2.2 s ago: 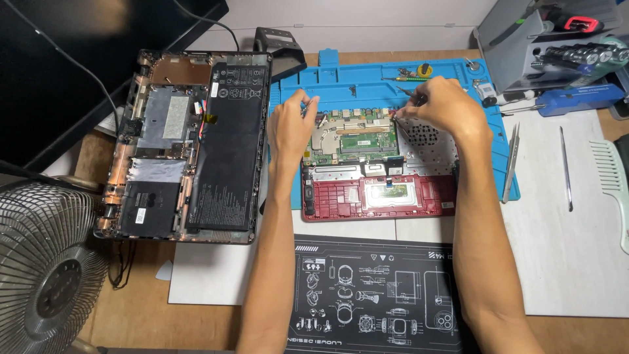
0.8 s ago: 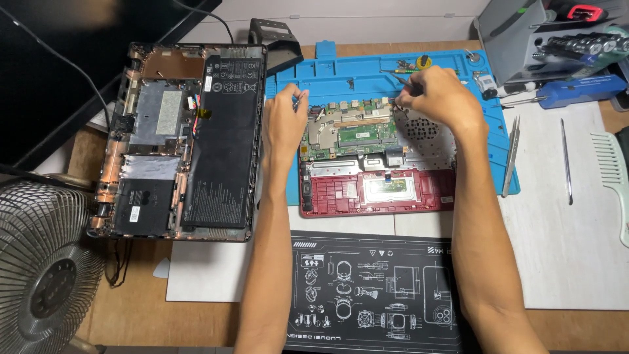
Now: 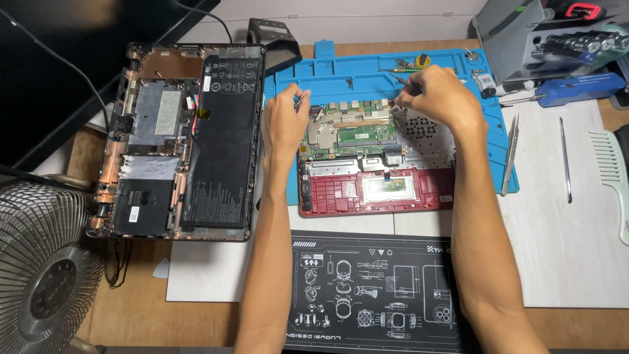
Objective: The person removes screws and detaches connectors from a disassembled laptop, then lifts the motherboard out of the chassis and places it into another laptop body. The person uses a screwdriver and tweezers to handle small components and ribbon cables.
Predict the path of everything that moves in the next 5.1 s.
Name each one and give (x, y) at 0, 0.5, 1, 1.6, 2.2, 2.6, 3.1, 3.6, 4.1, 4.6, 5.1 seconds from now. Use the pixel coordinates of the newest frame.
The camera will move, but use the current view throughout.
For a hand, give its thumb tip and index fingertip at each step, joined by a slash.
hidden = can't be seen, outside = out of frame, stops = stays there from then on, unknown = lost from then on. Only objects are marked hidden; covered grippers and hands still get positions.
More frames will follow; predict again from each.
green laptop motherboard: (349, 130) (354, 128) (358, 123) (357, 122) (356, 121) (356, 121) (356, 127) (361, 126) (373, 126) (360, 116) (364, 111)
flat metal pry tool: (403, 84) (403, 84) (409, 77) (412, 70) (414, 72) (414, 71) (415, 82) (421, 80) (433, 77) (425, 71) (431, 63)
left hand: (307, 92)/(303, 106) (367, 161)/(352, 128) (370, 168)/(352, 135) (370, 161)/(362, 95) (367, 155)/(368, 90) (361, 150)/(369, 93) (359, 156)/(371, 102) (364, 156)/(376, 101) (385, 155)/(387, 95) (373, 147)/(370, 86) (379, 144)/(367, 81)
right hand: (400, 100)/(407, 107) (398, 102)/(403, 104) (402, 95)/(406, 98) (397, 78)/(422, 92) (402, 82)/(426, 93) (402, 81)/(429, 92) (404, 94)/(411, 102) (412, 92)/(419, 99) (418, 82)/(441, 94) (406, 76)/(422, 87) (411, 71)/(423, 40)

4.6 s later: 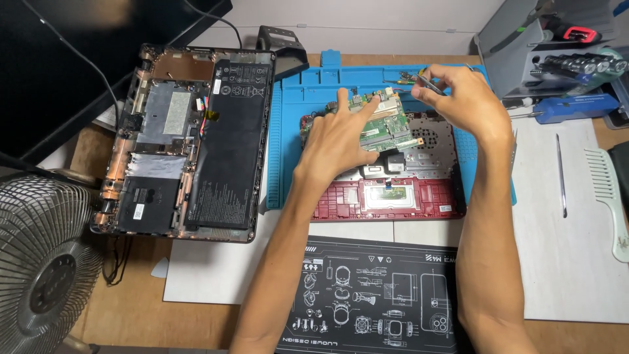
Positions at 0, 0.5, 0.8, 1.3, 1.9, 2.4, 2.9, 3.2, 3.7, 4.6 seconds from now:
green laptop motherboard: (366, 125) (370, 121) (373, 136) (379, 133) (387, 109) (392, 98) (386, 80) (389, 93) (384, 100) (385, 116)
flat metal pry tool: (430, 85) (437, 78) (440, 75) (432, 98) (462, 83) (465, 68) (448, 55) (438, 55) (393, 93) (444, 106)
left hand: (378, 156)/(376, 96) (383, 152)/(374, 92) (373, 166)/(396, 111) (366, 166)/(412, 122) (378, 143)/(411, 87) (439, 143)/(412, 93) (403, 108)/(402, 87) (370, 87)/(369, 89) (378, 97)/(380, 83) (374, 89)/(367, 74)
right hand: (412, 88)/(427, 100) (417, 84)/(430, 55) (414, 87)/(419, 87) (416, 113)/(419, 118) (432, 85)/(424, 87) (435, 73)/(430, 75) (420, 52)/(429, 64) (401, 61)/(404, 64) (352, 100)/(377, 108) (478, 18)/(469, 33)

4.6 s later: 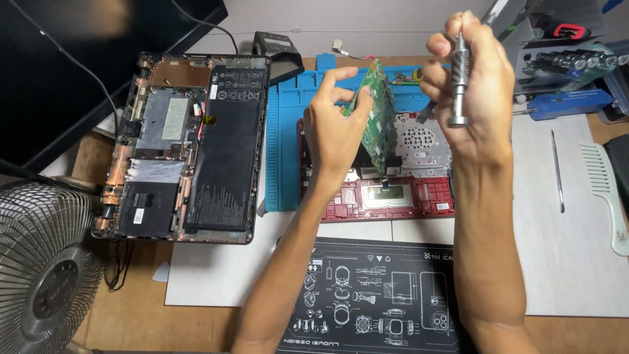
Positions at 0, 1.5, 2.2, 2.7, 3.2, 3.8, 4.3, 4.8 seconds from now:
green laptop motherboard: (376, 116) (368, 99) (354, 118) (249, 165) (192, 151) (159, 107) (160, 104) (164, 104)
black precision screwdriver: (459, 77) (480, 66) (450, 71) (349, 113) (280, 120) (242, 125) (239, 132) (239, 132)
flat metal pry tool: (432, 104) (439, 91) outside (337, 94) (268, 110) (231, 117) (231, 128) (232, 128)
left hand: (365, 90)/(357, 76) (324, 75)/(328, 70) (308, 132)/(299, 116) (211, 217)/(190, 188) (183, 196)/(157, 176) (161, 144)/(134, 131) (160, 142)/(132, 134) (166, 144)/(138, 131)
right hand: (461, 18)/(453, 32) (493, 25)/(483, 32) (457, 17)/(446, 45) (307, 117)/(315, 118) (243, 144)/(246, 117) (217, 142)/(219, 108) (224, 147)/(220, 121) (222, 146)/(220, 122)

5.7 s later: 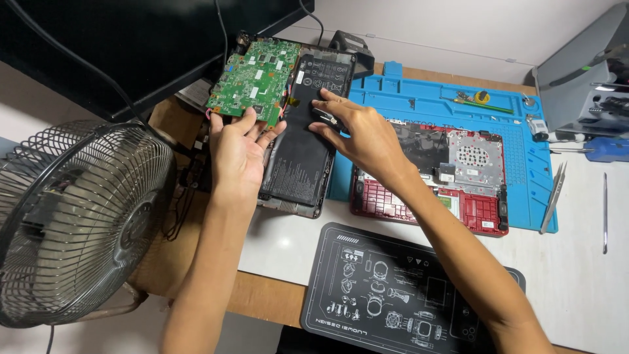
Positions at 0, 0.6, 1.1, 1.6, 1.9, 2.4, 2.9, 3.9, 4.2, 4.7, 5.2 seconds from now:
black precision screwdriver: (328, 118) (328, 119) (329, 120) (326, 119) (324, 119) (325, 120) (324, 119) (387, 130) (443, 168) (471, 180) (479, 180)
flat metal pry tool: (322, 114) (322, 116) (322, 117) (318, 117) (315, 118) (317, 117) (315, 117) (385, 124) (460, 145) (497, 159) (511, 162)
left hand: (250, 115)/(225, 100) (240, 103)/(233, 109) (224, 119)/(229, 116) (187, 129)/(195, 103) (192, 139)/(198, 127) (209, 152)/(208, 147) (210, 152)/(207, 145) (307, 163)/(304, 145) (441, 182)/(438, 173) (473, 161)/(469, 166) (482, 161)/(478, 167)
right hand: (314, 128)/(312, 106) (315, 128)/(311, 107) (314, 129)/(312, 108) (310, 127)/(313, 105) (311, 128)/(309, 108) (313, 127)/(310, 109) (315, 127)/(310, 108) (367, 123)/(374, 129) (450, 145)/(438, 161) (479, 165)/(468, 160) (489, 167)/(478, 159)

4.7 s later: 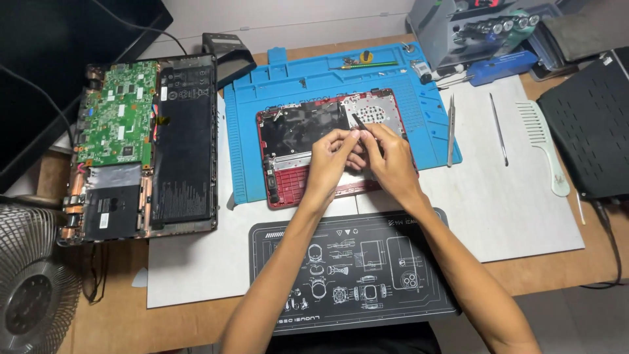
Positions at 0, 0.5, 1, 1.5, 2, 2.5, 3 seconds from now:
black precision screwdriver: (366, 149) (370, 147) (372, 150) (346, 132) (347, 132) (364, 146) (372, 149)
flat metal pry tool: (362, 127) (368, 127) (398, 118) (468, 118) (453, 130) stops
left hand: (359, 132)/(362, 137) (367, 129)/(369, 135) (355, 133)/(359, 133) (321, 125)/(324, 122) (324, 127)/(328, 123) (347, 136)/(352, 130) (350, 139)/(352, 134)
right hand: (366, 134)/(357, 133) (372, 134)/(360, 129) (403, 122)/(390, 113) (473, 125)/(478, 110) (435, 116)/(437, 104) (365, 157)/(367, 145) (368, 156)/(372, 146)

